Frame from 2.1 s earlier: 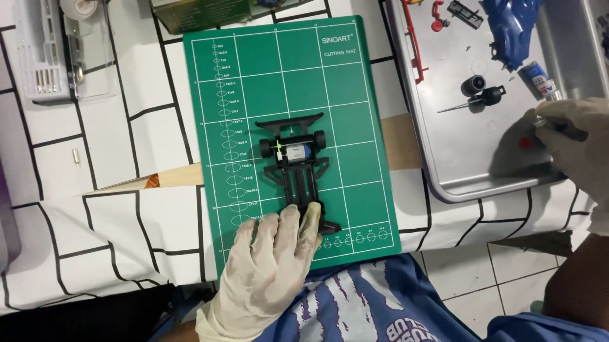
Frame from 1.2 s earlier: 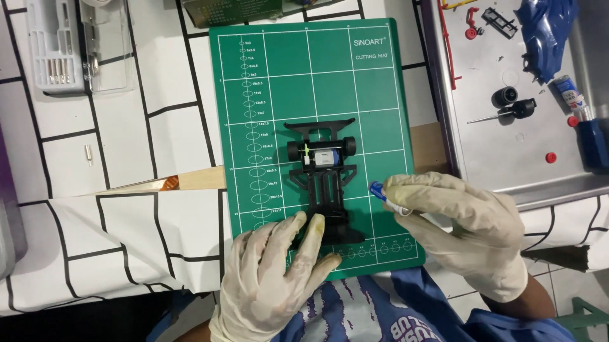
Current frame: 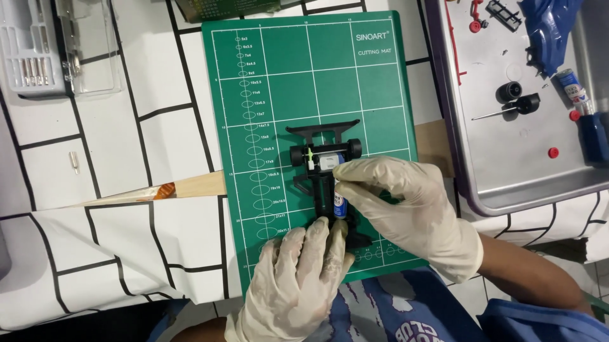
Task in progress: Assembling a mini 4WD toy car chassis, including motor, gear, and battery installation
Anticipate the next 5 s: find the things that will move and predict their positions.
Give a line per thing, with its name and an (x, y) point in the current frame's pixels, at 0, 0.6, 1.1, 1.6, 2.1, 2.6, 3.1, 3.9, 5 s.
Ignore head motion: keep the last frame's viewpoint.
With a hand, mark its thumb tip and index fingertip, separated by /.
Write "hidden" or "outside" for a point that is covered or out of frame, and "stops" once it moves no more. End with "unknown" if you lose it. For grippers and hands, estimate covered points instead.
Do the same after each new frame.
black toy car chassis: (329, 184) (329, 184) (329, 184) (329, 184) (329, 184) (329, 184) (329, 184) (334, 182) (322, 209)
blue and white AA battery: (573, 87) (573, 87) (573, 87) (573, 87) (594, 84) (577, 96) (342, 201) (326, 189) (319, 190)
left hand: (353, 255)/(341, 226) (343, 240)/(334, 227) (341, 241)/(332, 213) (348, 241)/(345, 223) (362, 275)/(352, 238) (331, 267)/(314, 239) (329, 259)/(317, 240) (330, 261)/(323, 242) (340, 223)/(291, 188)
right hand: (338, 190)/(348, 179) (336, 203)/(330, 173) (333, 199)/(337, 176) (385, 203)/(386, 186) (590, 94)/(597, 69) (583, 120)/(595, 86) (350, 221)/(347, 216) (329, 239)/(321, 210) (421, 236)/(419, 197)

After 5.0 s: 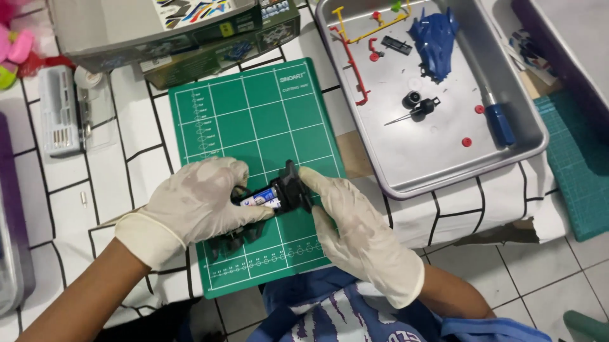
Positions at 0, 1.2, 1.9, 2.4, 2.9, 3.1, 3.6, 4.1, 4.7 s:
black toy car chassis: (261, 204) (265, 225) (254, 189) (249, 192) stops
blue-handled screwdriver: (498, 121) (475, 125) (315, 163) (306, 179) (306, 184) (299, 176) (301, 181) (320, 197) (324, 201)
left hand: (273, 213)/(237, 191) (264, 227)/(252, 195) (250, 183)/(253, 162) (247, 179)/(235, 188) (246, 180)/(244, 183) (248, 181)/(239, 188) (248, 181)/(227, 196) (248, 184)/(230, 195) (248, 183)/(235, 194)
right hand: (323, 208)/(304, 174) (491, 158)/(484, 133) (295, 170)/(296, 151) (282, 179)/(288, 179) (279, 180)/(282, 173) (274, 179)/(272, 167) (274, 183)/(276, 173) (329, 186)/(305, 176) (329, 188)/(300, 178)

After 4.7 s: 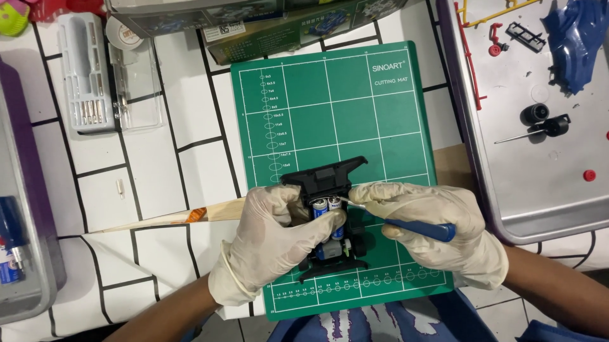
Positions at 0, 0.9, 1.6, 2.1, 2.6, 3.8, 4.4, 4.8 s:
black toy car chassis: (328, 219) (328, 217) (328, 217) (329, 217) (328, 216) (344, 215) (372, 229) (364, 227)
blue and white AA battery: (321, 217) (321, 217) (321, 217) (321, 217) (321, 217) (321, 217) (342, 206) hidden
blue and white AA battery: (336, 215) (336, 215) (336, 215) (336, 215) (336, 215) (336, 215) (371, 219) hidden
blue-handled screwdriver: (407, 225) (408, 220) (411, 222) (410, 220) (412, 219) (554, 159) (546, 164) (546, 164)
left hand: (344, 213)/(326, 225) (345, 212)/(319, 225) (345, 211)/(317, 225) (346, 211)/(305, 229) (346, 211)/(316, 227) (357, 196)/(341, 182) (369, 185)/(343, 223) (364, 188)/(346, 222)
right hand: (423, 216)/(383, 196) (383, 220)/(380, 200) (384, 220)/(380, 201) (385, 220)/(376, 200) (385, 222)/(382, 204) (552, 167)/(564, 167) (368, 243)/(381, 195) (353, 229)/(372, 214)

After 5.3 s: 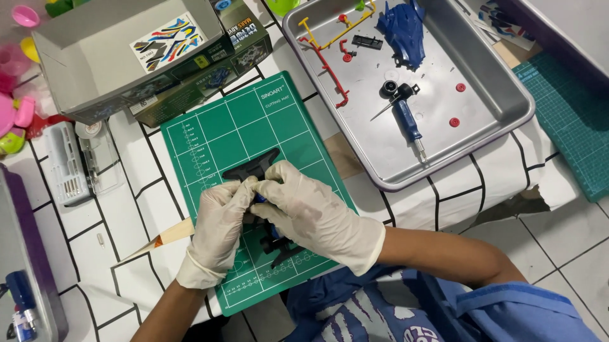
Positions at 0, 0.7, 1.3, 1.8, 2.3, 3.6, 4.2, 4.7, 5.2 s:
black toy car chassis: (266, 207) (269, 208) (269, 203) (271, 206) (273, 210) (270, 209) (268, 209) (227, 203) (186, 238)
blue and white AA battery: hidden (282, 200) (423, 129) (421, 123) stops
blue and white AA battery: hidden (297, 191) (434, 126) (433, 119) stops
black wheel on metal axle: (403, 92) (403, 92) (403, 92) (433, 79) (412, 75) stops
blue car body shell: (402, 33) (402, 33) (402, 33) (402, 33) (407, 28) hidden (406, 49) stops
small black plastic switch piece: (366, 45) (366, 45) (366, 45) (366, 45) (366, 45) (361, 44) (305, 143) (275, 167) (248, 189)
left hand: (254, 179)/(257, 202) (256, 181)/(244, 211) (251, 184)/(235, 210) (254, 186)/(241, 217) (254, 189)/(245, 216) (251, 192)/(238, 224) (250, 194)/(240, 210) (200, 190)/(215, 179) (155, 231)/(161, 228)
right hand: (257, 208)/(260, 186) (274, 202)/(271, 185) (418, 116)/(416, 109) (438, 80)/(424, 72) (414, 58)/(405, 27) (354, 55)/(346, 49) (298, 152)/(288, 143) (285, 156)/(263, 142) (236, 196)/(217, 195)

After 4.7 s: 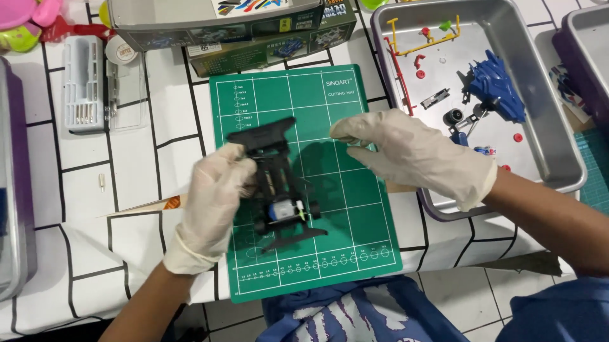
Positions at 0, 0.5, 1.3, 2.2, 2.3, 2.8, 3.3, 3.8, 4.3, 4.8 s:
black toy car chassis: (276, 184) (215, 208) (311, 191) (306, 197) (306, 195) (312, 194) (307, 193) stops
small black plastic switch piece: (327, 160) (290, 174) (343, 159) (307, 168) hidden hidden hidden hidden hidden hidden
black rectangular gear cover: (435, 98) (435, 98) (435, 98) (435, 98) (435, 98) (435, 98) (435, 98) (436, 97) (331, 156) (309, 158)
left hand: (253, 163)/(269, 155) (184, 192)/(191, 191) (298, 165)/(275, 186) (299, 171)/(293, 188) (297, 169)/(294, 186) (302, 174)/(290, 192) (287, 173)/(298, 177) (296, 162)/(278, 195) (289, 166)/(281, 180) (283, 170)/(297, 162)
right hand: (349, 153)/(329, 132) (282, 179)/(263, 172) (325, 165)/(319, 158) (318, 170)/(306, 155) (329, 162)/(314, 144) (320, 169)/(309, 128) (362, 156)/(351, 111) (447, 102)/(436, 91) (346, 178)/(349, 172) (325, 171)/(317, 156)

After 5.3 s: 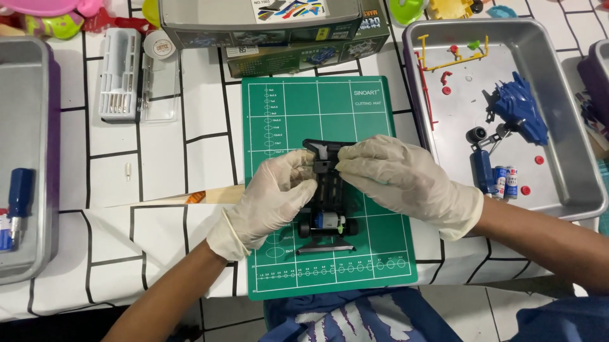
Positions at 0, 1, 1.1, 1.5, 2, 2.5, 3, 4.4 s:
black toy car chassis: (327, 196) (336, 199) (337, 199) (339, 205) (323, 194) (319, 195) (324, 194) (322, 190)
black rectangular gear cover: (326, 166) (336, 174) (338, 176) (340, 181) (321, 164) stops
black battery holder clip: (487, 142) (487, 142) (487, 142) (487, 142) (493, 128) (486, 139) (481, 154) (400, 164)
left hand: (320, 183)/(334, 162) (328, 174)/(341, 177) (328, 180)/(338, 187) (323, 184)/(331, 195) (312, 163)/(305, 163) (312, 170)/(300, 166) (318, 193)/(303, 158) (315, 189)/(317, 161)
right hand: (347, 176)/(339, 170) (338, 181)/(339, 165) (341, 182)/(345, 166) (345, 186)/(348, 177) (507, 137)/(487, 119) (533, 145)/(519, 139) (485, 161)/(487, 145) (363, 165)/(360, 158)

